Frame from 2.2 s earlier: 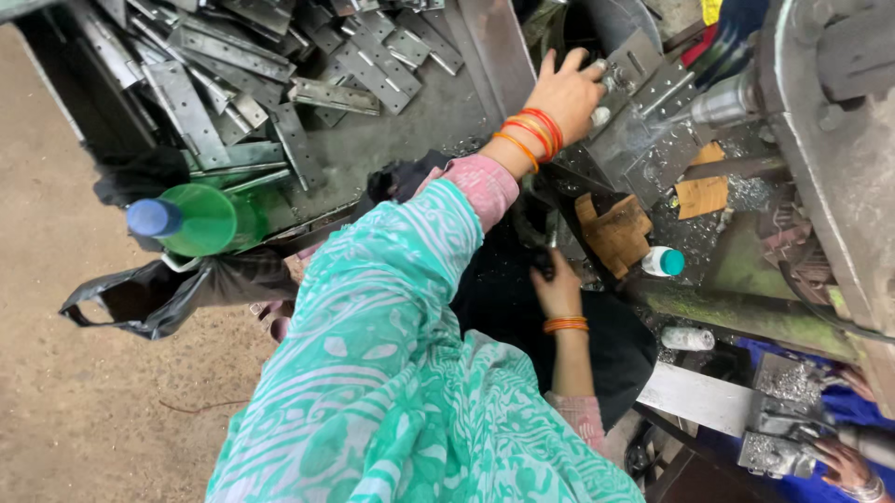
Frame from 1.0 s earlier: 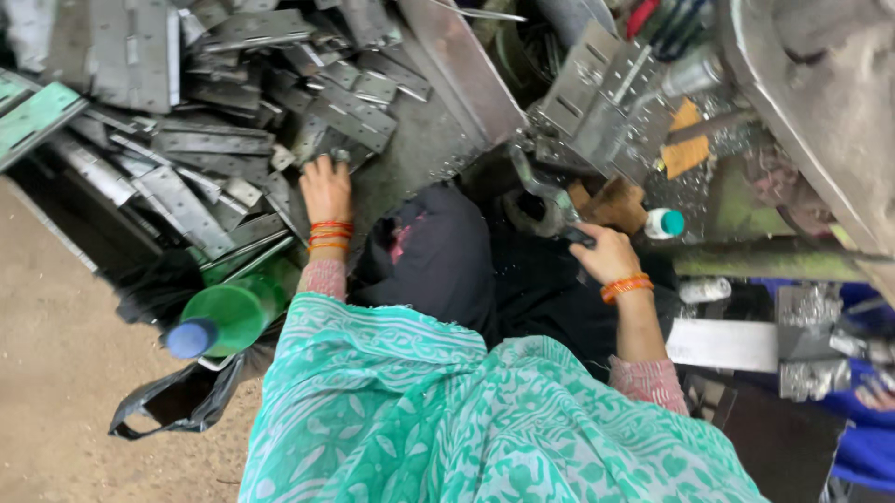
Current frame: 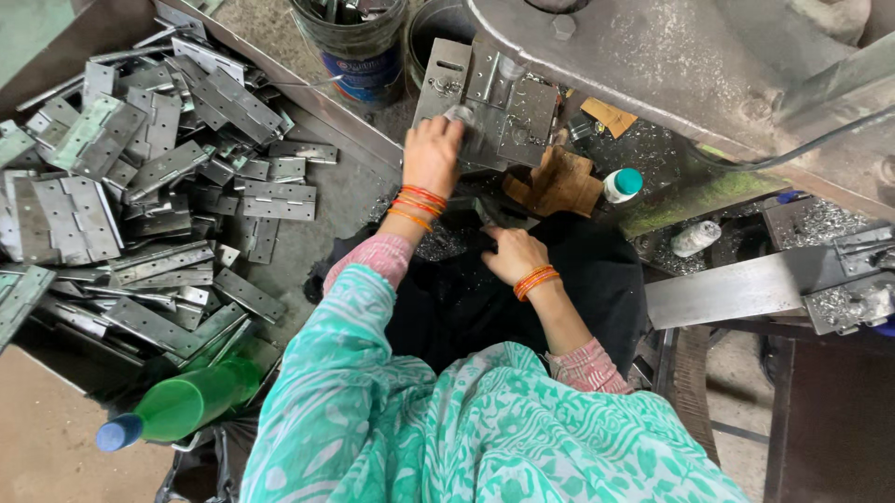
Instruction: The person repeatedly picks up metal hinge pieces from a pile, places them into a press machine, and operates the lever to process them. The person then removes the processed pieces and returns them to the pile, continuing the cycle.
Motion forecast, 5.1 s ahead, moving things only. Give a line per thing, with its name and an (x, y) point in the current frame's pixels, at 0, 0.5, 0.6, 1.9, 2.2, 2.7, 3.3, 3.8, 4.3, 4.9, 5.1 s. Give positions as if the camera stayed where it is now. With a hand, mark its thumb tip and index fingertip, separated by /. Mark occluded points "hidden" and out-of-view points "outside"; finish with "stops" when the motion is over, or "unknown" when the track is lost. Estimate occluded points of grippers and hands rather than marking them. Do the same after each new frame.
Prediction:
metal press lever with black handle: (487, 224) (482, 222) (480, 225) (477, 256) (484, 235) (478, 247) (476, 257) (477, 231) (478, 226) (493, 236) (493, 236)
steel hinge: (463, 129) (485, 126) (478, 123) (481, 99) (486, 90) (489, 73) (491, 69) (479, 83) (471, 121) (507, 124) (478, 127)
left hand: (453, 145)/(458, 124) (469, 180)/(478, 169) (477, 167)/(477, 161) (480, 141)/(475, 137) (483, 135)/(480, 134) (491, 127)/(486, 117) (492, 116)/(482, 106) (479, 136)/(474, 132) (477, 155)/(471, 145) (480, 114)/(483, 100) (456, 121)/(456, 98)
right hand: (486, 255)/(486, 230) (483, 252)/(482, 225) (482, 251)/(481, 226) (473, 287)/(474, 258) (486, 262)/(489, 235) (475, 280)/(475, 252) (472, 290)/(471, 262) (479, 259)/(482, 233) (475, 245)/(484, 218) (548, 148)/(560, 141) (514, 167)/(516, 155)

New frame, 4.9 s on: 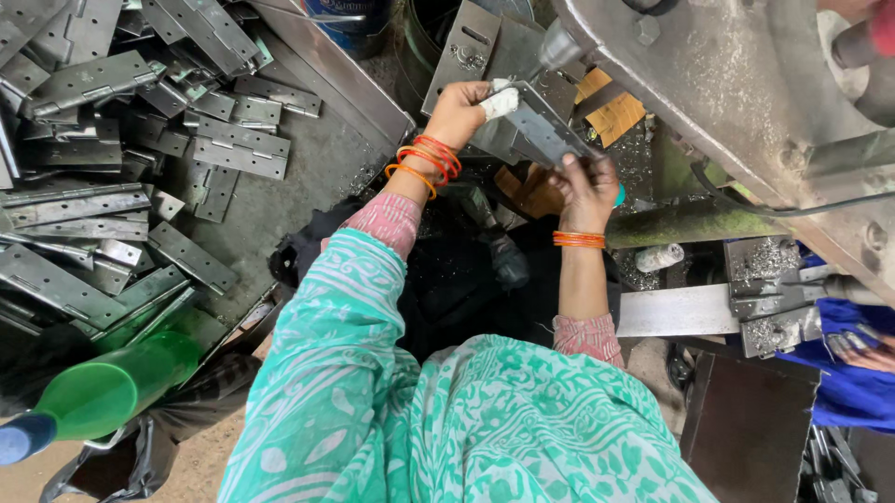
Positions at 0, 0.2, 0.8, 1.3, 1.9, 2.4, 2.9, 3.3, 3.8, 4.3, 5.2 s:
metal press lever with black handle: (495, 240) (495, 240) (484, 243) (483, 233) (477, 246) (471, 249) (478, 245) (477, 242) (473, 253) (469, 232) (465, 236)
steel hinge: (540, 129) (508, 127) (506, 107) (505, 101) (508, 98) (508, 78) (516, 76) (521, 63) (532, 41) (514, 41) (514, 41)
steel hinge: (210, 191) (210, 191) (210, 191) (210, 191) (210, 191) (210, 191) (210, 191) (210, 191) (210, 191) (210, 191) (267, 222)
left hand: (502, 106)/(507, 91) (473, 108)/(476, 82) (482, 148)/(486, 131) (487, 149)/(483, 139) (483, 142)/(481, 133) (487, 128)/(482, 123) (495, 122)/(493, 117) (502, 122)/(493, 112) (513, 98)/(500, 85) (373, 122)/(361, 106) (287, 234)/(240, 209)
right hand: (569, 156)/(582, 151) (529, 170)/(534, 158) (478, 274)/(485, 242) (481, 258)/(486, 230) (466, 273)/(470, 244) (459, 278)/(462, 250) (472, 270)/(479, 241) (468, 272)/(473, 242) (463, 276)/(466, 248) (472, 252)/(477, 228) (466, 257)/(472, 232)

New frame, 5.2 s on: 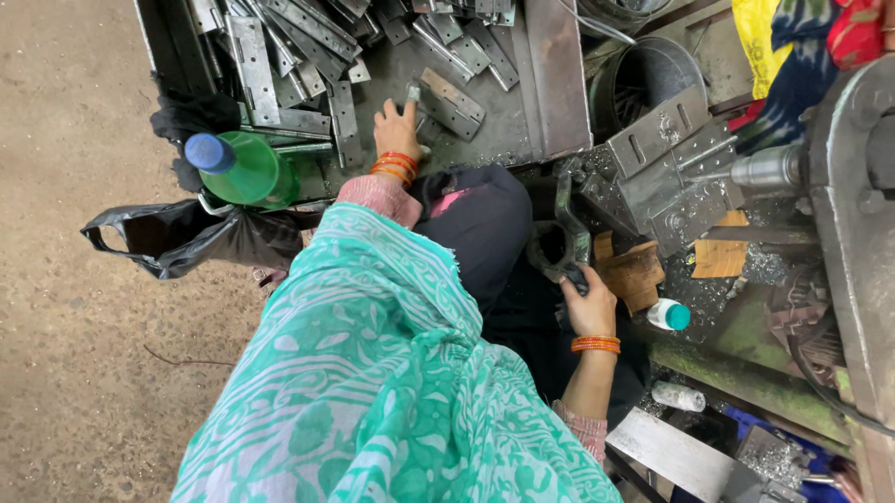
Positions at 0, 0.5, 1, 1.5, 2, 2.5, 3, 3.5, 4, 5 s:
metal press lever with black handle: (575, 261) (583, 256) (588, 260) (589, 263) (565, 272) (586, 259) (593, 259) (581, 259) (562, 270) (581, 260)
steel hinge: (706, 155) (706, 155) (706, 155) (706, 155) (728, 156) (733, 144) hidden hidden hidden hidden
steel hinge: (417, 129) (374, 95) (657, 173) (649, 190) (670, 183) (688, 168) (699, 163) (706, 160) (703, 167) (717, 154)
left hand: (421, 150)/(411, 103) (402, 96)/(371, 58) (626, 188)/(659, 170) (618, 222)/(625, 215) (636, 210)/(650, 208) (653, 190)/(652, 184) (659, 185)/(655, 180) (657, 185)/(657, 180) (661, 198)/(654, 184) (674, 176)/(669, 170)
right hand: (563, 277)/(579, 262) (563, 274)/(575, 261) (563, 275)/(579, 261) (560, 278)/(578, 260) (528, 287)/(549, 267) (560, 278)/(584, 262) (571, 272)/(591, 254) (559, 277)/(576, 260) (531, 281)/(548, 264) (559, 280)/(576, 264)

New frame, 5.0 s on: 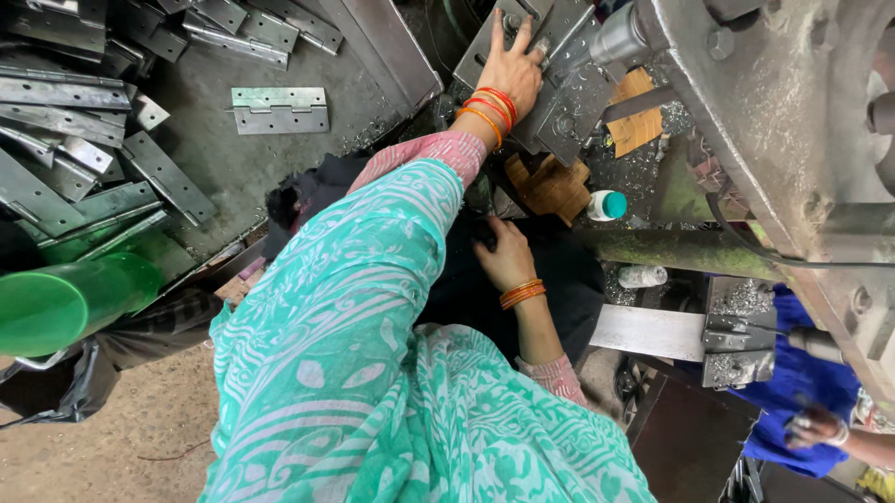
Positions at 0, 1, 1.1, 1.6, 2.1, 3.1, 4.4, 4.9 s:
metal press lever with black handle: (482, 221) (484, 216) (486, 218) (509, 239) (509, 239) (478, 235) (479, 231) (467, 244)
steel hinge: (566, 38) (528, 97) (527, 100) (556, 110) (561, 138) (541, 89) (562, 52) (570, 45)
left hand: (533, 85)/(527, 79) (504, 157)/(498, 142) (503, 152)/(499, 130) (536, 126)/(540, 111) (516, 97)/(522, 80) (515, 130)/(511, 122) (539, 112)/(533, 93) (543, 98)/(532, 85)
right hand: (476, 245)/(485, 220) (477, 239)/(489, 214) (479, 239)/(488, 214) (543, 192)/(557, 167) (570, 178)/(582, 171) (464, 265)/(478, 230) (464, 255)/(476, 225) (448, 263)/(461, 237)

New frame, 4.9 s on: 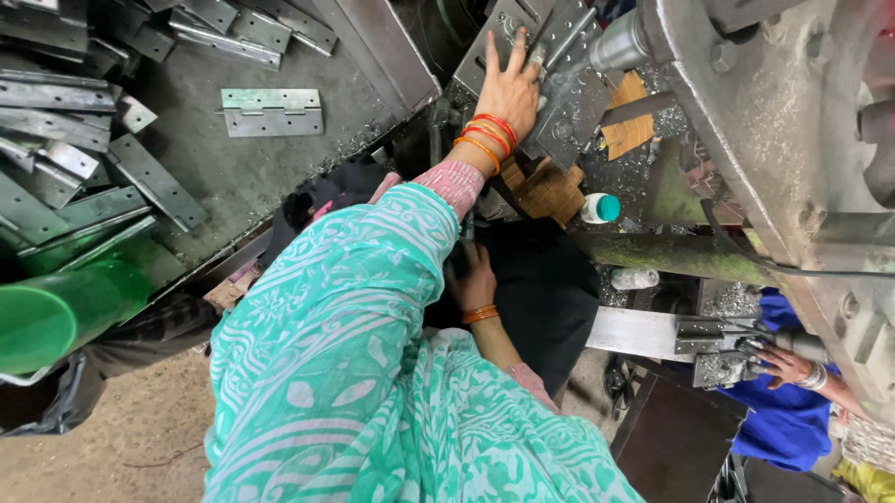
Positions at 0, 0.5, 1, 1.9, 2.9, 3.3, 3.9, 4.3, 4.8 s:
metal press lever with black handle: (466, 243) (480, 227) (481, 224) (486, 220) (485, 218) (479, 225) (468, 233) (470, 234) (478, 215)
steel hinge: (566, 42) (559, 47) (559, 47) (559, 47) (567, 19) hidden hidden hidden hidden
steel hinge: (271, 112) (271, 112) (288, 138) (523, 95) (534, 76) (543, 65) (541, 64) (552, 53) (555, 41)
left hand: (539, 96)/(529, 83) (354, 92)/(341, 78) (285, 153)/(266, 113) (502, 142)/(506, 130) (508, 113)/(506, 104) (514, 107)/(510, 100) (512, 112)/(510, 104) (523, 100)/(521, 95) (524, 94)/(522, 78)
right hand: (447, 262)/(460, 236) (479, 243)/(488, 219) (476, 243)/(483, 220) (474, 246)/(486, 219) (478, 246)/(489, 220) (469, 250)/(478, 222) (452, 259)/(460, 231) (459, 254)/(473, 227) (474, 236)/(486, 211)

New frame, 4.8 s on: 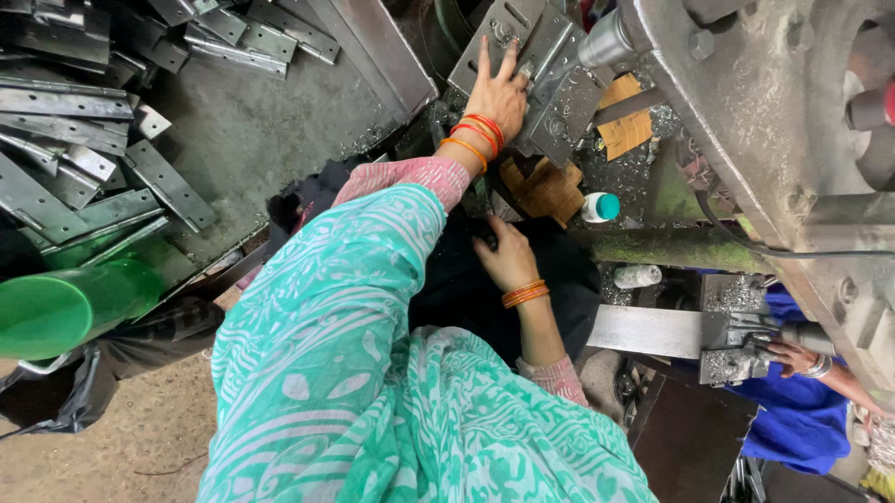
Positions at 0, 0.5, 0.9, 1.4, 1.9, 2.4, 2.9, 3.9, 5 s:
metal press lever with black handle: (481, 221) (467, 241) (477, 221) (482, 220) (486, 211) (486, 212) (491, 209) (504, 229) (487, 226)
steel hinge: (552, 53) (560, 47) (545, 54) (550, 52) (554, 46) (546, 61) (522, 112) (523, 108) (539, 81)
left hand: (523, 104)/(521, 89) (528, 91)/(523, 82) (507, 130)/(497, 120) (531, 96)/(523, 86) (535, 96)/(521, 87) (524, 100)/(517, 92) (502, 150)/(497, 137) (508, 155)/(504, 127) (521, 118)/(511, 112)
right hand: (476, 242)/(488, 217) (449, 265)/(457, 239) (472, 245)/(483, 220) (473, 245)/(484, 220) (477, 237)/(487, 214) (478, 235)/(486, 215) (480, 226)/(497, 194) (512, 168)/(519, 138) (479, 253)/(489, 225)

